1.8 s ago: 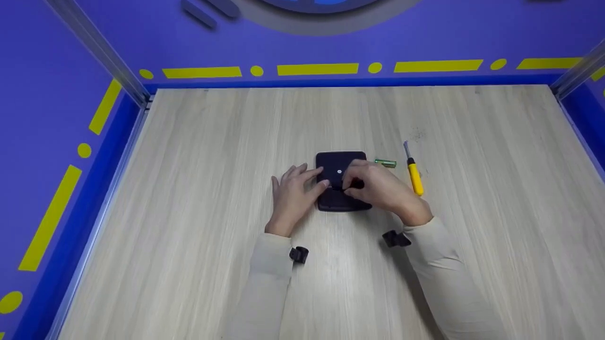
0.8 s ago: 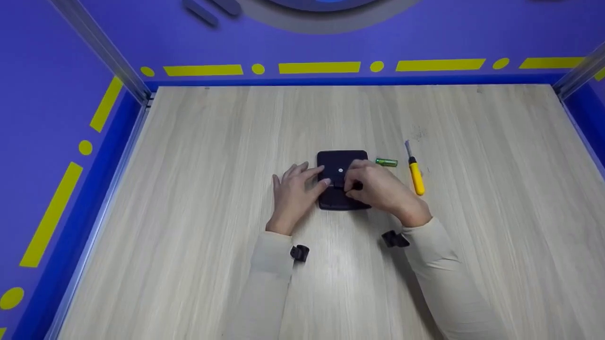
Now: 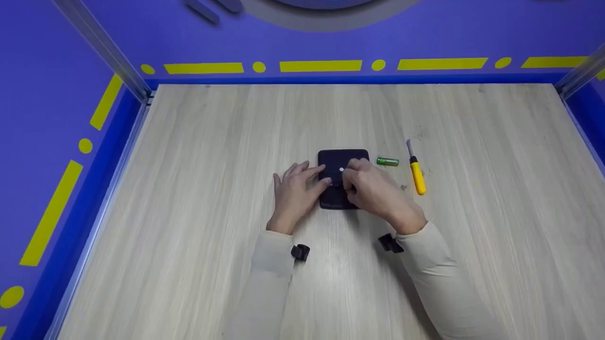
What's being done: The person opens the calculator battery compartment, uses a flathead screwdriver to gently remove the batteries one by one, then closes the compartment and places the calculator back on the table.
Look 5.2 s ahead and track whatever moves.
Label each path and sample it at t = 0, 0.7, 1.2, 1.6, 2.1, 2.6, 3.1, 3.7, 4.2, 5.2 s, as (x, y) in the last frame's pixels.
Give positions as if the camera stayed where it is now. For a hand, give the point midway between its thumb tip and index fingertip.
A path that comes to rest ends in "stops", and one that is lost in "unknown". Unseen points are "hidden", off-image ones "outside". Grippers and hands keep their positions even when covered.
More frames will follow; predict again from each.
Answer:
black battery compartment cover: (340, 184) (340, 184) (339, 183) (339, 182) (340, 183) (340, 183) (341, 183) (354, 243) (354, 243) (354, 234)
right hand: (354, 194) (353, 194) (350, 189) (351, 187) (344, 173) (346, 181) (348, 183) (347, 189) (357, 219) (348, 233)

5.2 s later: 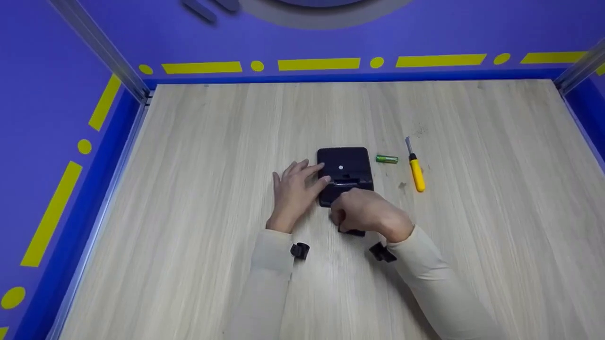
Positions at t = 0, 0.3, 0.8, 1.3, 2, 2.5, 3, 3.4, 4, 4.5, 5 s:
black battery compartment cover: (354, 231) (352, 229) (346, 190) (344, 180) stops
right hand: (348, 231) (346, 229) (347, 201) (347, 179) (339, 184) (339, 183) (339, 179) (340, 180) (340, 179) (340, 178) (350, 179)

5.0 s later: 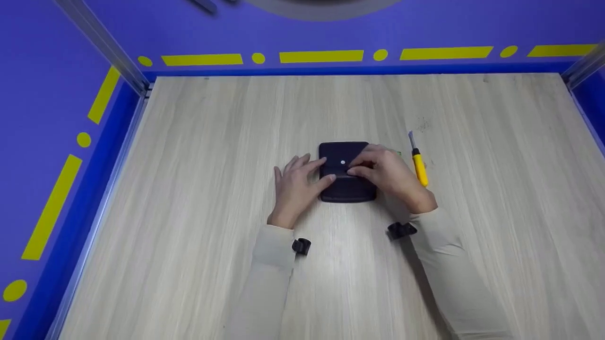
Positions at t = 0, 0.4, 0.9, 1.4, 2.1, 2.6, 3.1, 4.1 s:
black battery compartment cover: (345, 176) (346, 176) (346, 175) (345, 175) (345, 175) (347, 174) (344, 174) (342, 156)
right hand: (352, 174) (350, 175) (351, 172) (351, 171) (352, 172) (369, 171) (365, 166) (374, 155)

